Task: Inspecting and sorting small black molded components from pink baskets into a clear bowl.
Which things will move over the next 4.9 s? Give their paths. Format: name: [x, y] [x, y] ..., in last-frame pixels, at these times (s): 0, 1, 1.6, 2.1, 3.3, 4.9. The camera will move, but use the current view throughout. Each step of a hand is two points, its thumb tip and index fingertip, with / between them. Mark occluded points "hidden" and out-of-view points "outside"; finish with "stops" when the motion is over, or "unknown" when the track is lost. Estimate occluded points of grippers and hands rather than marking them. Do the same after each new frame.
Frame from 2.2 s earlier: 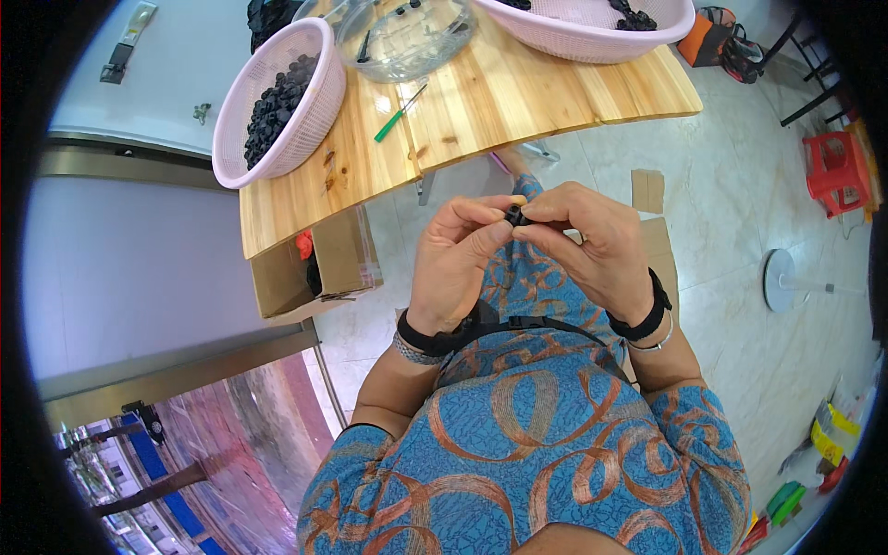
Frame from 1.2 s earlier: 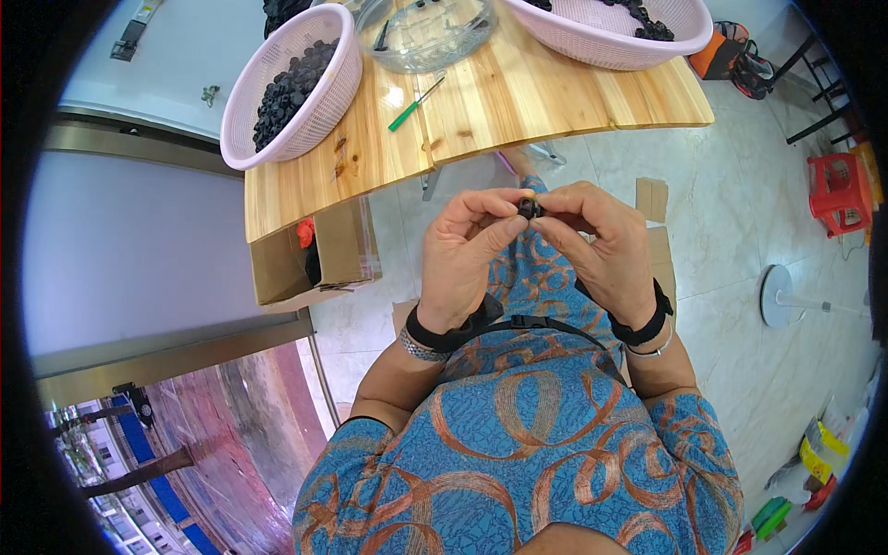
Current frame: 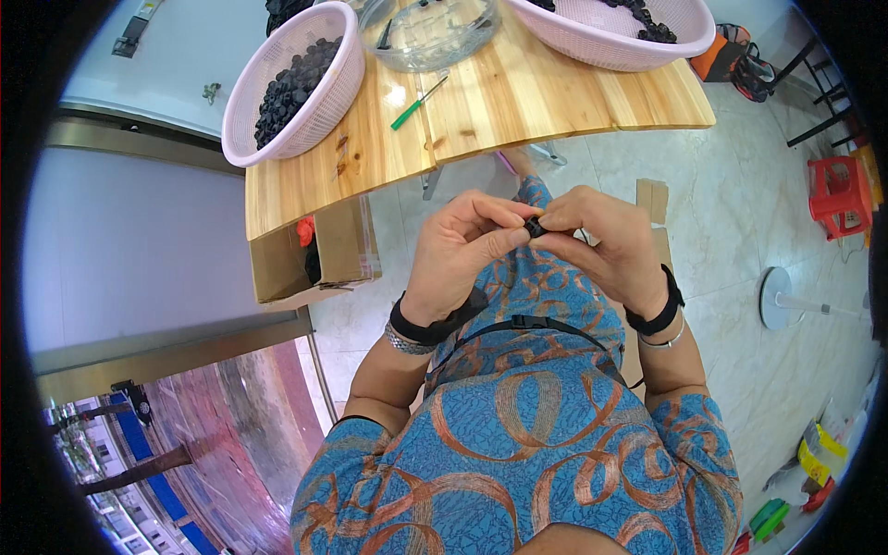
small black molded assembly: [534, 226] [533, 218] [530, 216] [524, 211] [523, 211] [527, 238]
left hand: [518, 234]/[513, 224] [526, 232]/[526, 203] [517, 227]/[519, 199] [504, 222]/[511, 194] [505, 225]/[511, 196] [511, 245]/[520, 222]
right hand: [545, 243]/[554, 220] [547, 233]/[547, 212] [545, 233]/[544, 213] [548, 222]/[545, 200] [541, 225]/[544, 204] [537, 249]/[543, 219]

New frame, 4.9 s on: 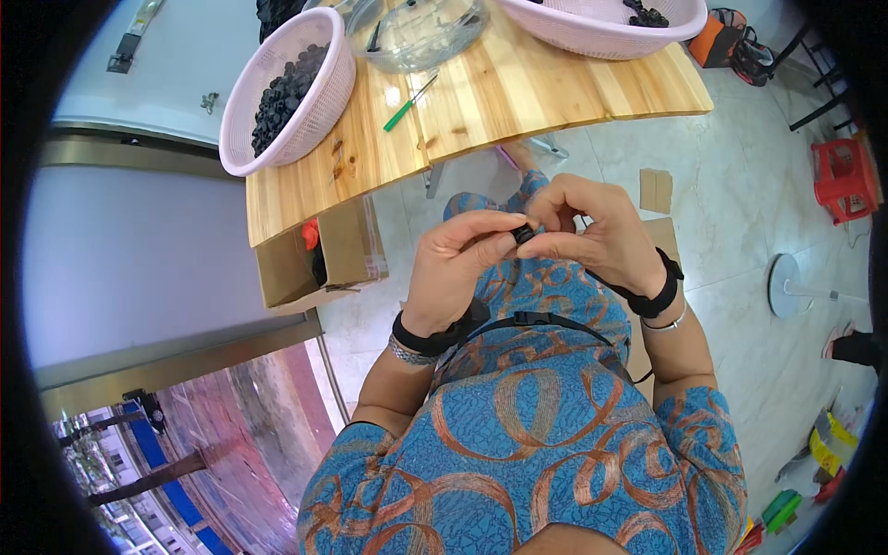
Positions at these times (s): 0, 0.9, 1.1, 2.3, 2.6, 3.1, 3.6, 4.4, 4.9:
small black molded assembly: [523, 234] [498, 203] [353, 143] hidden hidden hidden hidden hidden hidden
small black molded insert: hidden hidden hidden hidden hidden outside [411, 173] [410, 181] [385, 130]
left hand: [508, 242]/[516, 218] [474, 209]/[484, 188] [343, 157]/[346, 131] [347, 21]/[349, 20] [349, 16]/[350, 14] outside [400, 182]/[409, 164] [399, 190]/[407, 174] [379, 147]/[379, 126]
right hand: [533, 245]/[539, 214] [534, 221]/[527, 192] [556, 185]/[555, 170] [590, 157]/[602, 139] [594, 156]/[607, 142] [527, 71]/[529, 51] [439, 27]/[441, 18] [414, 20]/[424, 22] [392, 20]/[394, 25]

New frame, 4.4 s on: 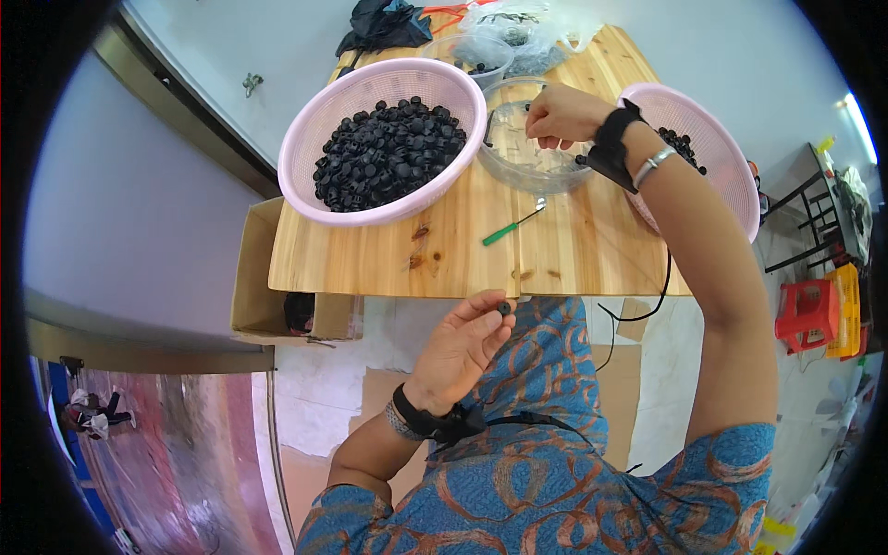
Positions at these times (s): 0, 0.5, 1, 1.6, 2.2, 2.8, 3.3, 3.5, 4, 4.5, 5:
small black molded insert: [504, 308] [511, 259] [553, 281] [577, 294] [597, 302] [605, 303] [605, 306] [598, 308] [597, 296] [602, 294] [584, 304]
tiny metal spring: hidden [546, 165] [557, 279] [584, 292] [603, 300] [613, 301] [611, 304] [608, 300] [599, 291] [603, 289] [584, 300]
left hand: [492, 314]/[501, 300] [499, 274]/[504, 251] [546, 295]/[543, 269] [568, 309]/[568, 284] [588, 316]/[588, 290] [593, 314]/[596, 290] [595, 315]/[597, 294] [594, 315]/[594, 288] [585, 302]/[588, 268] [588, 299]/[596, 275] [573, 313]/[582, 294]
right hand: [537, 134]/[541, 139] [560, 153]/[553, 154] [582, 284]/[573, 275] [606, 303]/[605, 291] [621, 304]/[617, 296] [630, 308]/[630, 299] [626, 312]/[628, 302] [619, 316]/[621, 306] [621, 314]/[618, 292] [649, 297]/[654, 271] [704, 173]/[706, 166]

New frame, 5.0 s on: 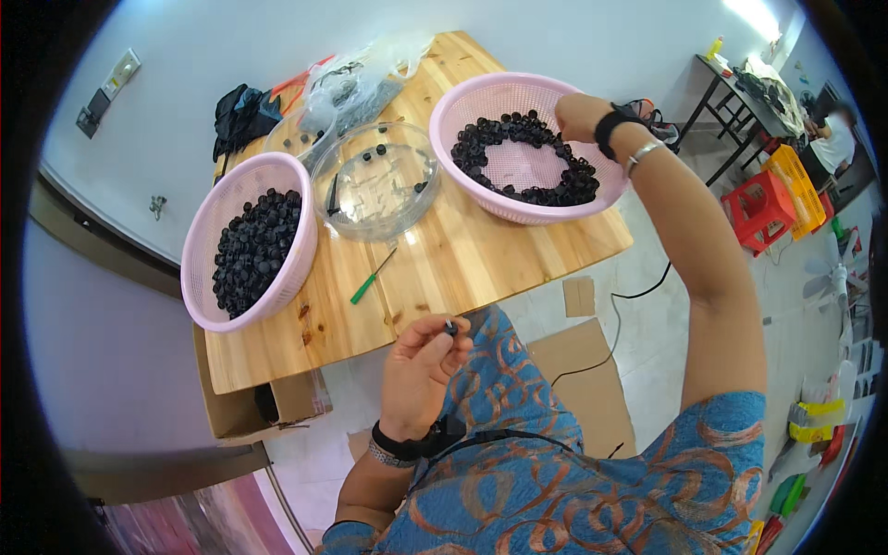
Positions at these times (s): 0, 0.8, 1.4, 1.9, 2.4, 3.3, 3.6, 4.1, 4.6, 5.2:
small black molded insert: [451, 327] [434, 331] [443, 314] [439, 340] [454, 339] [469, 349] [485, 344] [488, 343] [487, 347] [482, 338]
round black molded housing: hidden [514, 143] [452, 327] [450, 355] [458, 357] [462, 365] [474, 375] hidden hidden [439, 340]
tiny metal spring: [450, 323] [433, 327] [440, 309] [436, 336] [450, 335] [475, 341] [484, 343] [485, 343] [483, 347] [475, 336]
left hand: [442, 339]/[444, 319] [430, 340]/[432, 316] [434, 330]/[436, 302] [431, 353]/[433, 328] [447, 354]/[444, 332] [454, 359]/[451, 342] [469, 369]/[466, 347] [480, 366]/[479, 344] [474, 365]/[472, 343] [431, 350]/[438, 325]
right hand: [568, 137]/[569, 129] [531, 157]/[518, 146] [465, 338]/[461, 317] [455, 347]/[448, 336] [465, 348]/[462, 330] [475, 362]/[469, 337] [495, 349]/[475, 340] [497, 343]/[472, 340] [494, 354]/[475, 340] [488, 346]/[480, 332]

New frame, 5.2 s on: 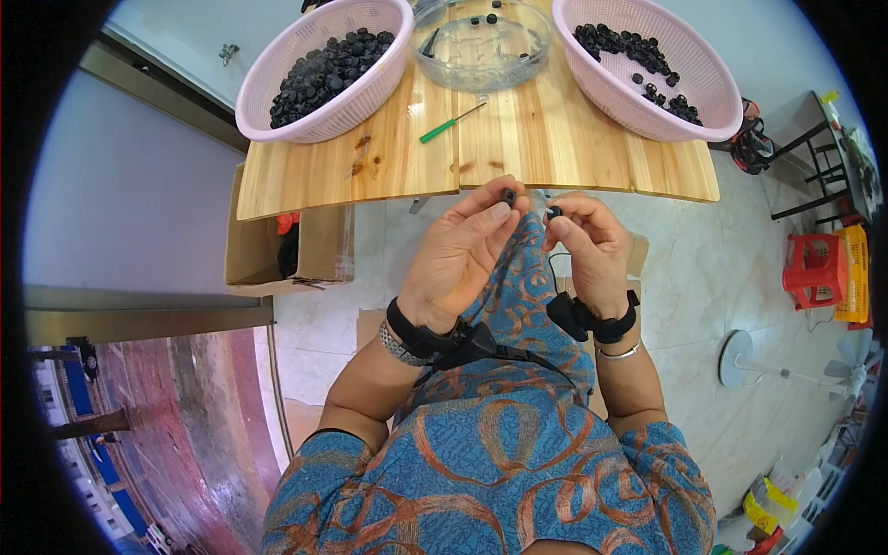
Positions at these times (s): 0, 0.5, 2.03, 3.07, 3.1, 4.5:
small black molded insert: [554, 214] [539, 214] [521, 236] [527, 250] [526, 250] [536, 233]
round black molded housing: [508, 198] [504, 197] [503, 230] [511, 243] [511, 243] [512, 232]
left hand: [497, 205]/[511, 184] [490, 211]/[502, 187] [490, 239]/[502, 214] [497, 252]/[507, 230] [498, 252]/[508, 230] [494, 238]/[511, 220]
right hand: [558, 225]/[554, 207] [542, 226]/[549, 203] [531, 256]/[542, 235] [537, 265]/[546, 248] [537, 265]/[544, 246] [546, 252]/[540, 230]

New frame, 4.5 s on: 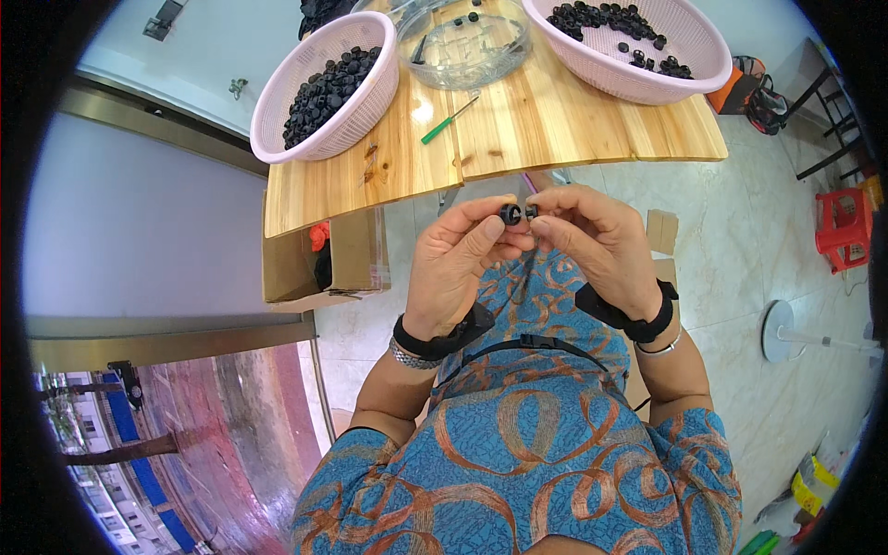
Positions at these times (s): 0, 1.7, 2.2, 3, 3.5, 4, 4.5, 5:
small black molded insert: [531, 211] [535, 217] [537, 217] [535, 221] [530, 220] [545, 255] [543, 272] [530, 223]
round black molded housing: [509, 214] hidden [519, 216] [524, 220] [523, 220] [540, 253] [541, 270] [528, 221]
right hand: [543, 227]/[536, 208] [543, 234]/[548, 214] [545, 235]/[552, 212] [549, 238]/[554, 224] [545, 235]/[548, 222] [552, 262]/[556, 243] [553, 286]/[551, 267] [541, 241]/[536, 216]

